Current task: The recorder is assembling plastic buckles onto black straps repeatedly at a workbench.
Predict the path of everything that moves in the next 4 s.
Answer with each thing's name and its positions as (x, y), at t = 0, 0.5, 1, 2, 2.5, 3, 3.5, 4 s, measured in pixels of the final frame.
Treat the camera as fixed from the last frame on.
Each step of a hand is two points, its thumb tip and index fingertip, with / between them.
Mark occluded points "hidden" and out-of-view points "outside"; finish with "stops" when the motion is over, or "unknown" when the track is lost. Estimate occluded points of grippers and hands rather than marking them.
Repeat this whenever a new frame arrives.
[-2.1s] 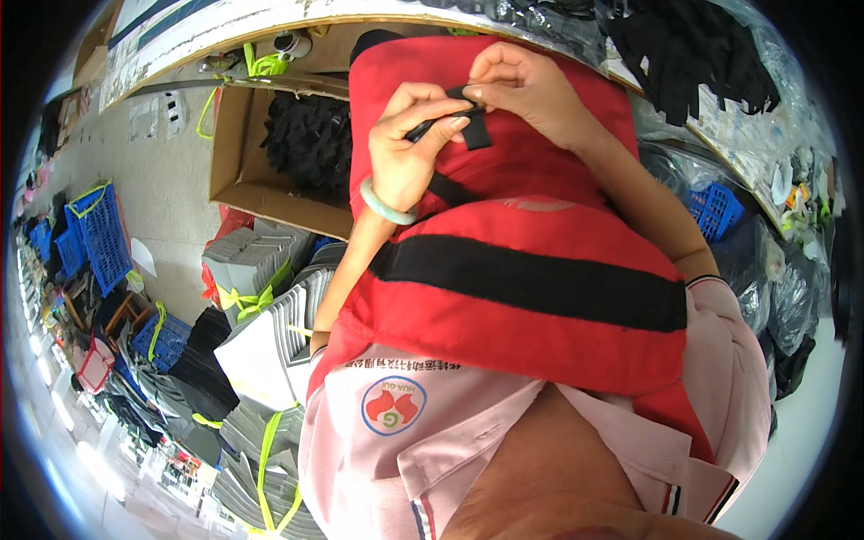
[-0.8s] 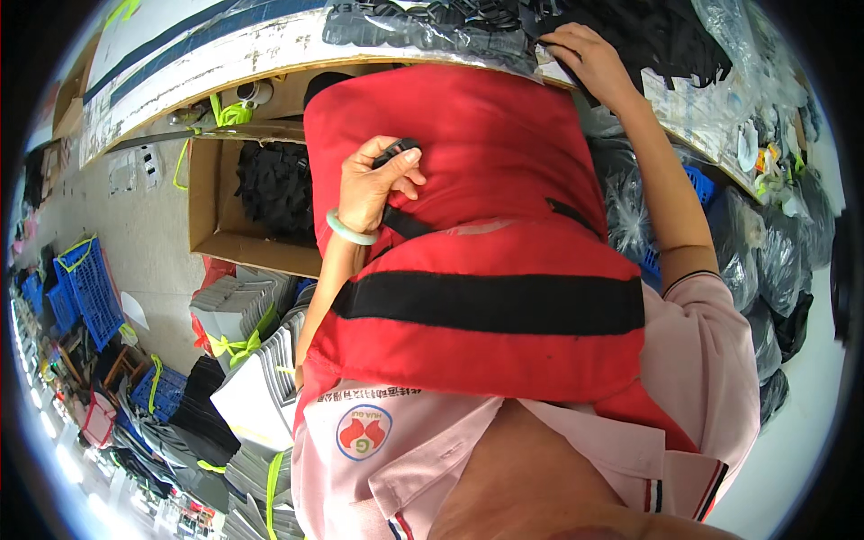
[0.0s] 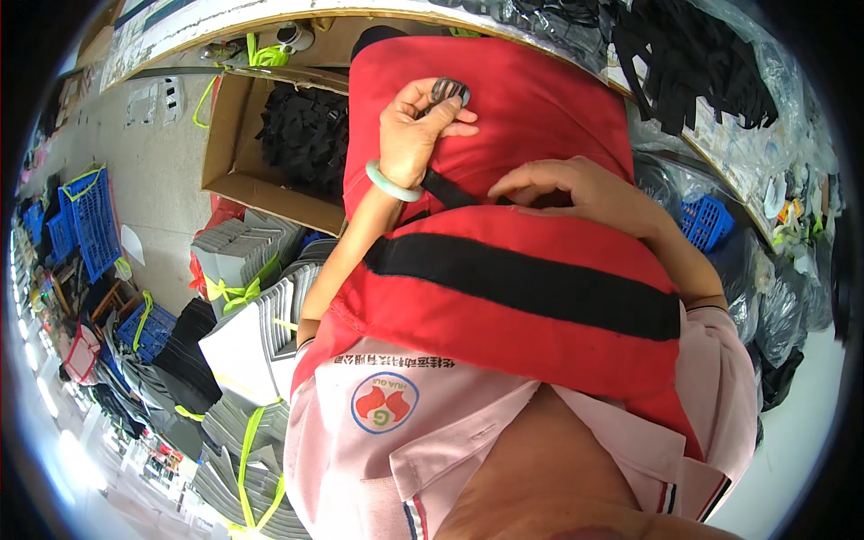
black webbing strap: (547, 200) (522, 138) (519, 127) (489, 65) (471, 89) (477, 100) (300, 129) hidden
black plastic buckle: (450, 92) (466, 98) (467, 91) (463, 71) (466, 82) (479, 115) (299, 125) hidden
black plastic buckle: hidden hidden hidden hidden hidden hidden (280, 176) (402, 100)
left hand: (453, 99)/(456, 93) (478, 119)/(484, 113) (477, 105)/(480, 101) (455, 74)/(463, 71) (463, 91)/(464, 76) (474, 127)/(480, 110) (267, 165)/(269, 150) (411, 105)/(422, 90)
right hand: (527, 219)/(497, 186) (500, 100)/(486, 104) (496, 84)/(490, 103) (504, 70)/(498, 72) (493, 71)/(493, 91) (495, 72)/(490, 76) (611, 53)/(616, 43) (617, 53)/(626, 43)

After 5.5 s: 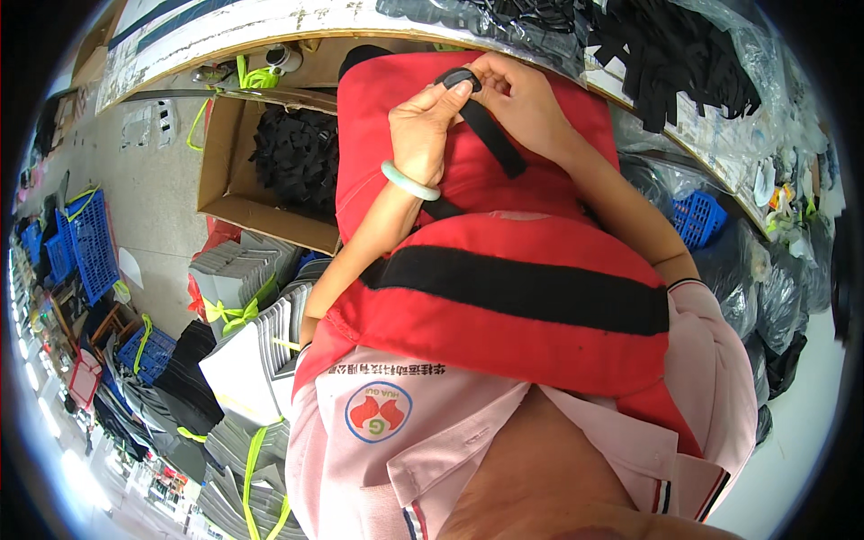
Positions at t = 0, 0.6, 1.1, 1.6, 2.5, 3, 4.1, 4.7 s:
black webbing strap: (490, 132) (498, 114) (490, 73) (493, 120) (500, 118) (488, 112) (451, 118) (454, 119)
black plastic buckle: (456, 80) (448, 84) (448, 98) (435, 80) (450, 83) (448, 86) (451, 115) (453, 114)
black webbing strap: hidden (492, 111) (459, 150) (442, 151) (430, 182) (427, 159) (427, 176) (427, 176)
left hand: (466, 89)/(468, 80) (455, 93)/(458, 84) (453, 110)/(453, 106) (438, 88)/(444, 83) (450, 98)/(455, 90) (433, 91)/(443, 92) (445, 126)/(447, 108) (449, 131)/(452, 113)
right hand: (472, 91)/(469, 83) (478, 71)/(469, 77) (474, 81)/(464, 81) (463, 86)/(450, 80) (469, 85)/(468, 97) (468, 84)/(453, 91) (463, 101)/(459, 108) (464, 102)/(460, 111)

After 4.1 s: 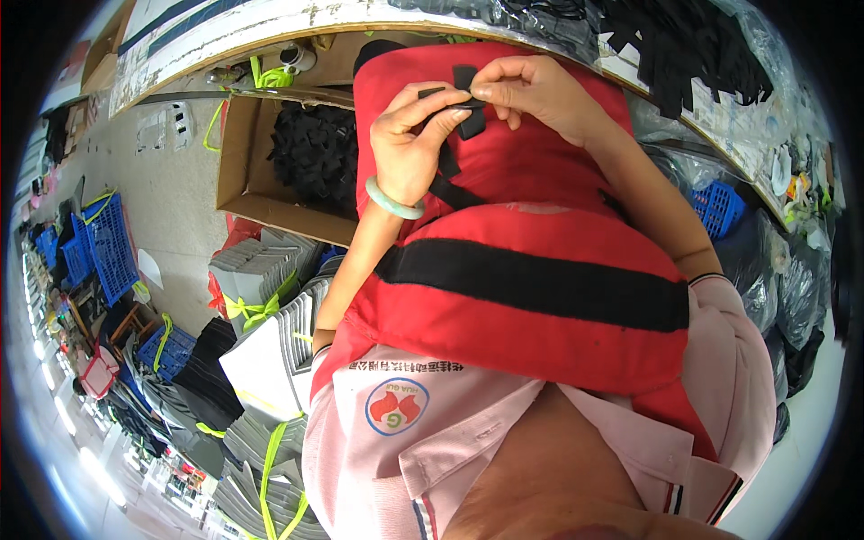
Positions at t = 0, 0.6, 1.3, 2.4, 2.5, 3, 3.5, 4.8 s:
black webbing strap: (468, 105) (472, 107) (346, 144) hidden hidden hidden hidden hidden
black plastic buckle: (468, 103) (470, 102) (346, 141) hidden hidden hidden hidden hidden
black webbing strap: (447, 159) (447, 159) hidden (512, 97) (542, 92) (571, 68) outside (499, 71)
handful of black buckles: hidden hidden hidden hidden hidden outside outside (441, 104)
left hand: (463, 114)/(464, 96) (468, 118)/(469, 100) (328, 151)/(333, 132) outside outside outside outside (442, 72)/(456, 68)
right hand: (480, 88)/(476, 96) (481, 90)/(477, 99) (434, 113)/(426, 104) (504, 106)/(510, 121) (530, 105)/(530, 118) (553, 70)/(544, 75) (569, 0)/outside (499, 80)/(494, 53)

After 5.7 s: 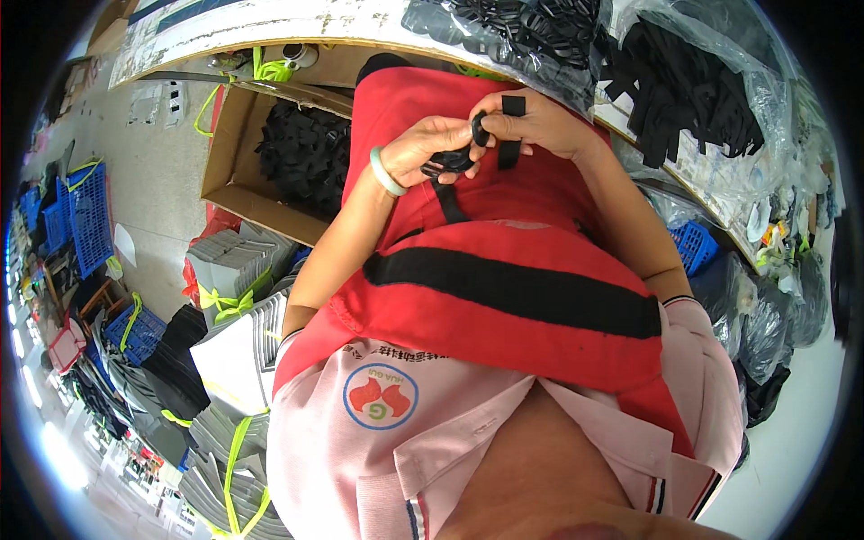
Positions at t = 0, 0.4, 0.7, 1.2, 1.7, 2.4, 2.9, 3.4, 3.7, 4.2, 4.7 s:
black webbing strap: (510, 132) (520, 131) (529, 127) (509, 106) (493, 148) (476, 118) (484, 118) (472, 128) (468, 136) (461, 130) hidden
handful of black buckles: (448, 162) (455, 167) (454, 154) (449, 142) (435, 130) (427, 133) (447, 135) (429, 132) (425, 154) (405, 171) (331, 173)
black plastic buckle: (481, 128) (488, 129) (487, 118) (465, 102) (472, 105) (478, 107) (463, 102) (467, 114) (471, 135) (461, 156) hidden
left hand: (467, 128)/(487, 142) (471, 130)/(485, 140) (476, 126)/(479, 132) (462, 112)/(469, 113) (470, 123)/(473, 106) (459, 125)/(461, 103) (457, 101)/(462, 99) (462, 118)/(465, 103) (468, 149)/(473, 138) (451, 168)/(455, 160) (303, 138)/(334, 134)
right hand: (486, 123)/(474, 128) (491, 132)/(482, 132) (508, 102)/(491, 103) (503, 102)/(493, 103) (493, 104)/(476, 129) (492, 104)/(480, 112) (496, 102)/(492, 108) (484, 109)/(478, 117) (486, 131)/(475, 137) (469, 113)/(469, 109) (401, 158)/(393, 155)

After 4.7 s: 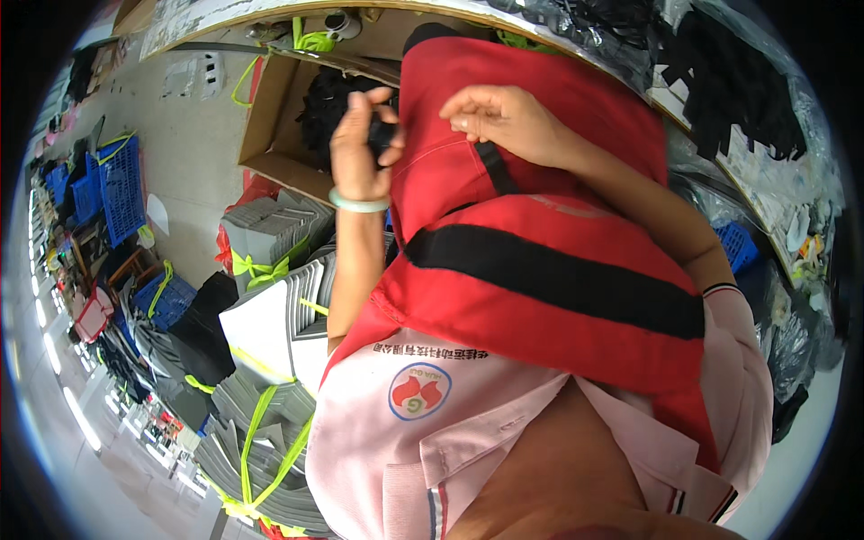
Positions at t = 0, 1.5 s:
handful of black buckles: (381, 135) (521, 129)
left hand: (351, 98)/(385, 95) (528, 97)/(538, 113)
right hand: (456, 122)/(447, 119) (671, 69)/(675, 57)

